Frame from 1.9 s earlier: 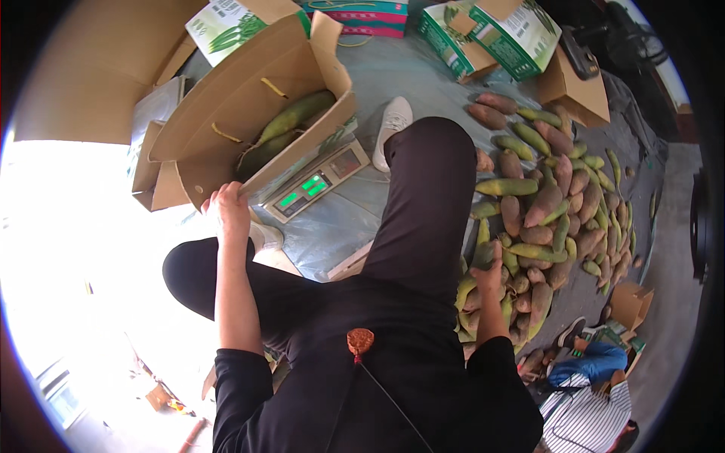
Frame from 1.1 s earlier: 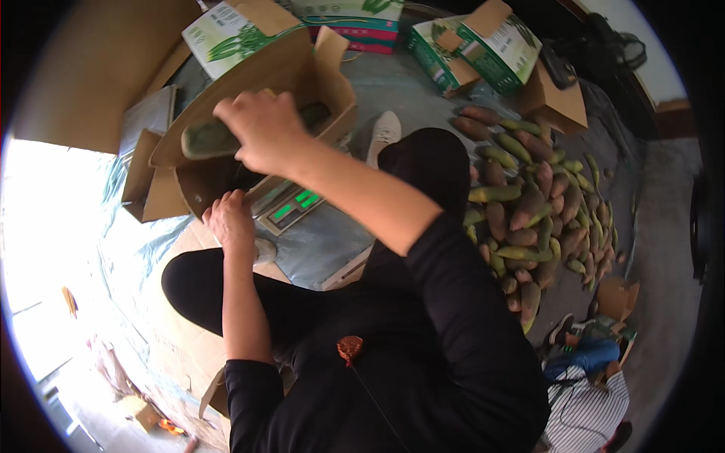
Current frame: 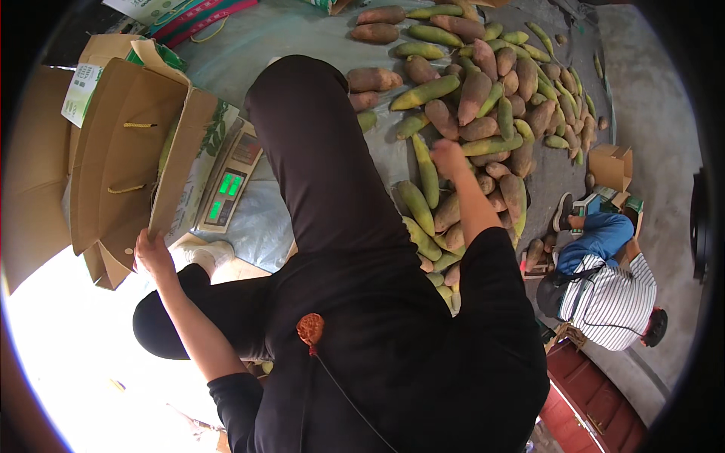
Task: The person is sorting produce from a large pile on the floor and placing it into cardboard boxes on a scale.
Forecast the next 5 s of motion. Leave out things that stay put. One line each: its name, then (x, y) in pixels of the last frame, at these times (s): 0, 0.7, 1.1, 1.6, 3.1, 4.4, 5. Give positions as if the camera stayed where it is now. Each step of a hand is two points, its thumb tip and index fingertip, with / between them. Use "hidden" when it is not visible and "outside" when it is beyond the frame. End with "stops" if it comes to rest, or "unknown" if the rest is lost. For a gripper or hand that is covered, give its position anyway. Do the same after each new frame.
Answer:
thick green radish: (415, 206) (419, 176) (421, 159) (425, 78) hidden hidden (203, 127)
long yellow-green radish: (426, 170) (426, 170) (426, 170) (426, 170) (426, 170) (397, 159) (379, 44)
left hand: (158, 235)/(148, 230) (165, 235)/(158, 230) (166, 236)/(162, 232) (167, 235)/(169, 229) (165, 231)/(159, 227) (165, 241)/(158, 237) (168, 231)/(165, 226)
right hand: (431, 152)/(434, 144) (404, 198)/(407, 183) (410, 194)/(412, 178) (435, 80)/(454, 50) (431, 139)/(435, 134) (389, 169)/(405, 159) (397, 62)/(414, 37)

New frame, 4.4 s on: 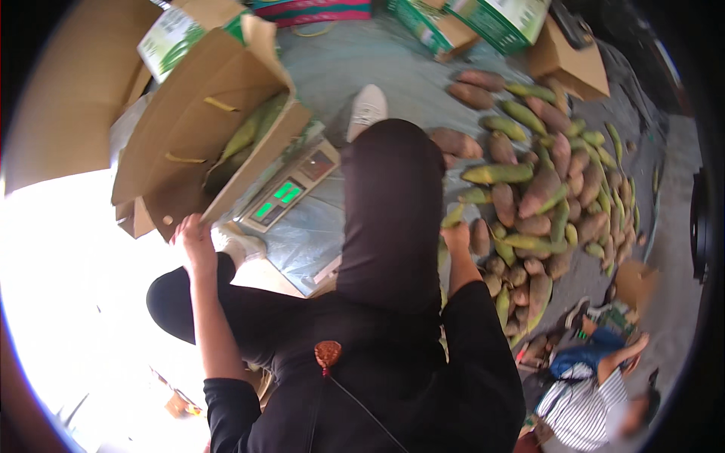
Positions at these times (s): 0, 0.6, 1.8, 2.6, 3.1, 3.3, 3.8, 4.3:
long yellow-green radish: (451, 226) (502, 139) hidden hidden (227, 170) stops
plump pinkish-brown radish: (482, 292) (482, 292) (482, 292) (482, 292) (470, 285) (469, 281) (499, 151) (244, 92)
left hand: (208, 226)/(202, 219) (215, 219)/(214, 214) (203, 215)/(197, 205) (197, 214)/(189, 204) (210, 224)/(205, 215) (215, 223)/(212, 217) stops
right hand: (439, 229)/(456, 225) (493, 149)/(517, 130) (502, 181)/(509, 168) (482, 280)/(504, 280) (466, 279)/(489, 268) (460, 282)/(482, 269) (504, 162)/(541, 139) (220, 103)/(264, 47)

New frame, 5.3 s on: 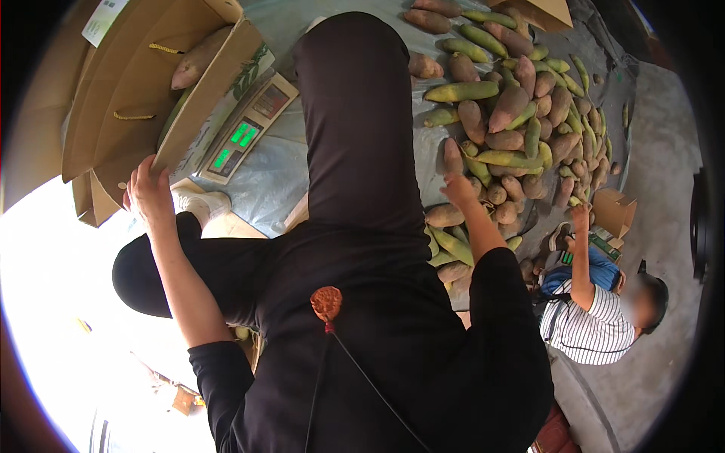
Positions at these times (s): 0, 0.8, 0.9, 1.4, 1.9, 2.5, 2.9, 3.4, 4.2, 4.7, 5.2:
long green radish with thin root: (432, 241) hidden hidden hidden (460, 98) outside (168, 119) (189, 128) stops
left hand: (162, 172)/(153, 157) (165, 178)/(147, 162) (165, 182)/(145, 166) (174, 181)/(147, 159) (169, 182)/(140, 164) (170, 181)/(141, 164) (171, 180)/(142, 164) (166, 175)/(138, 165) (97, 186)/(80, 189) (130, 170)/(131, 170) (133, 162)/(138, 175)
right hand: (442, 189)/(446, 179) (437, 226)/(438, 218) (446, 229)/(447, 220) (441, 187)/(449, 174) (471, 106)/(483, 96) unknown

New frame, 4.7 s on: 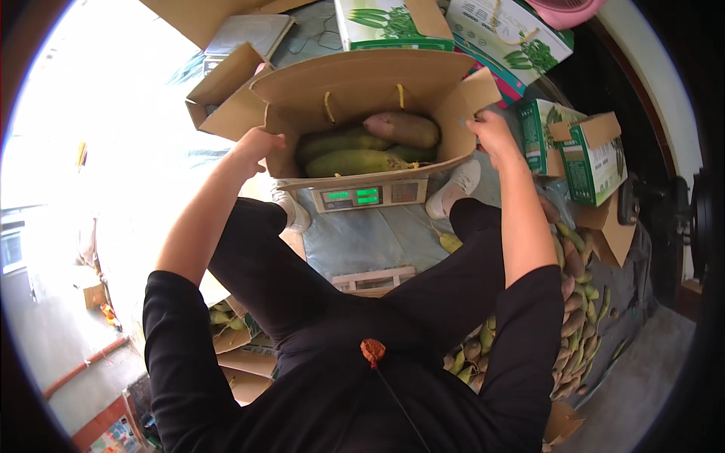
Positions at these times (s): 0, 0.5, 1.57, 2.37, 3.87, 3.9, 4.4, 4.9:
cardboard gift box with yellow handles: (368, 122) (368, 123) (204, 277) (174, 300) (196, 296) (197, 296) (209, 305) (199, 299)
long yellow-green radish: (343, 144) (343, 144) (343, 144) (343, 144) (200, 284) (200, 284) hidden hidden
plump pinkish-brown radish: (402, 129) (402, 129) (402, 129) (402, 129) (223, 268) (223, 269) hidden hidden
long green radish with thin root: (353, 163) (353, 163) (353, 163) (353, 163) (204, 300) (204, 301) hidden hidden
left hand: (288, 138)/(281, 134) (293, 133)/(285, 145) (169, 296)/(174, 301) (265, 297)/(265, 291) (259, 274)/(254, 262) (259, 276)/(253, 264) (268, 324)/(265, 321) (271, 296)/(266, 288)
right hand: (466, 122)/(466, 119) (469, 120)/(466, 114) (221, 273)/(236, 242) (195, 242)/(198, 224) (415, 149)/(410, 136) (414, 150)/(409, 137) (409, 155)/(405, 145) (426, 155)/(422, 145)

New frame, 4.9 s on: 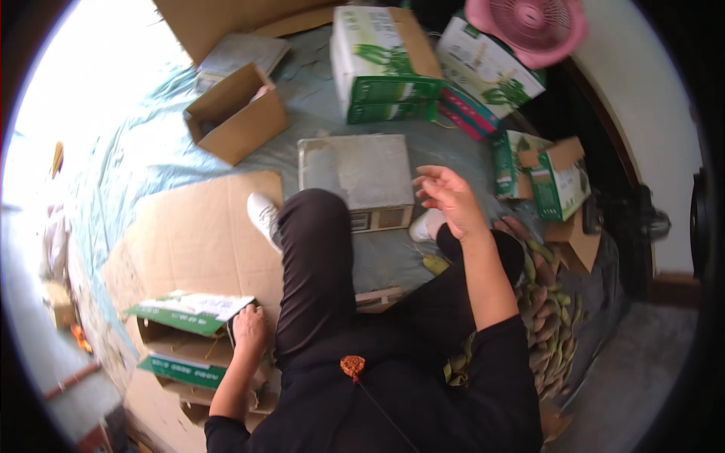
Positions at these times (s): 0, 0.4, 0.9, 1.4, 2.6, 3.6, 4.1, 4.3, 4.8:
cardboard gift box with yellow handles: (385, 54) (385, 54) (385, 54) (385, 54) (400, 54) (384, 165) (360, 152) (366, 153) (365, 160)
left hand: (265, 322)/(259, 314) (243, 323)/(236, 317) (260, 193)/(258, 179) (380, 127)/(389, 108) (394, 84)/(390, 88) (348, 172)/(348, 172) (355, 189)/(356, 182) (363, 188)/(363, 178) (350, 193)/(356, 178)
right hand: (426, 181)/(420, 173) (452, 183)/(445, 173) (470, 201)/(463, 186) (448, 219)/(446, 202) (457, 219)/(457, 203) (450, 238)/(460, 234) (534, 240)/(536, 230) (532, 259)/(535, 251) (424, 317)/(426, 316)

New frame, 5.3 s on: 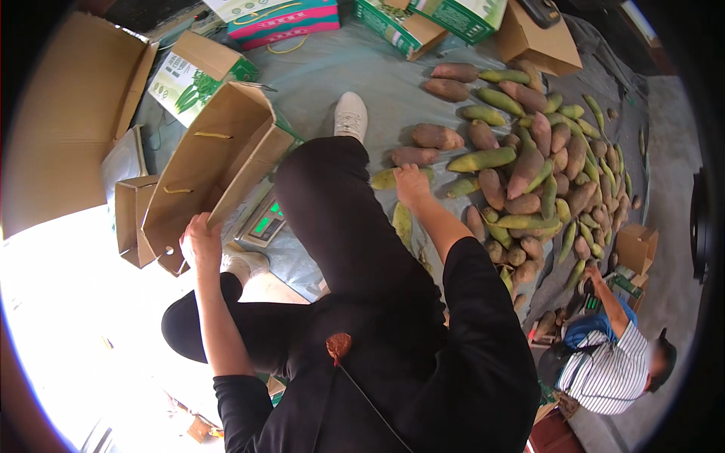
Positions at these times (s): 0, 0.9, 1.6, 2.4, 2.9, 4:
short light green radish: (397, 178) hidden (221, 82) hidden hidden hidden
yellowish radish with thin root: (402, 224) (402, 224) (402, 224) (402, 224) (402, 224) (417, 213)
left hand: (219, 227)/(211, 218) (221, 231)/(215, 225) (228, 219)/(224, 217) (225, 221)/(219, 214) (219, 224)/(209, 216) (229, 224)/(225, 220)
right hand: (402, 183)/(400, 177) (410, 177)/(417, 157) (214, 109)/(203, 61) (220, 170)/(207, 154) (431, 159)/(432, 151) (405, 226)/(419, 215)

